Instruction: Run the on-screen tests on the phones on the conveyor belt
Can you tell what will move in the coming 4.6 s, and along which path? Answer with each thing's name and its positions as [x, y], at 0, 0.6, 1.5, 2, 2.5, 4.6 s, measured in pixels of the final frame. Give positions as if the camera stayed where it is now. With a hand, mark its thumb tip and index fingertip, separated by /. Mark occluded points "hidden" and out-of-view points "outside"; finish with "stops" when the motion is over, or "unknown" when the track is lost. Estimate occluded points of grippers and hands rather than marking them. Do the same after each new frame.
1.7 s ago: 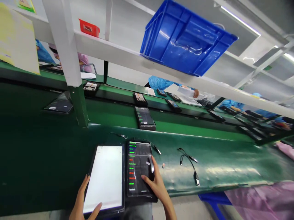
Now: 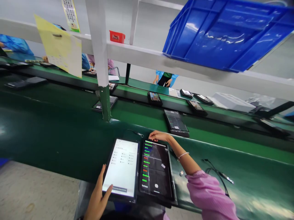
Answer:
black tablet with test screen: [156, 170] [156, 170] [156, 170] [156, 170] [160, 146] [165, 176]
left hand: [109, 181]/[104, 166] [109, 182]/[103, 168] [129, 178]/[136, 165] [141, 193]/[146, 173] [157, 151]/[157, 144] [159, 181]/[150, 175]
right hand: [149, 139]/[151, 141] [148, 136]/[148, 139] [149, 173]/[148, 145] [149, 138]/[149, 139] [171, 126]/[169, 126] [164, 137]/[164, 138]

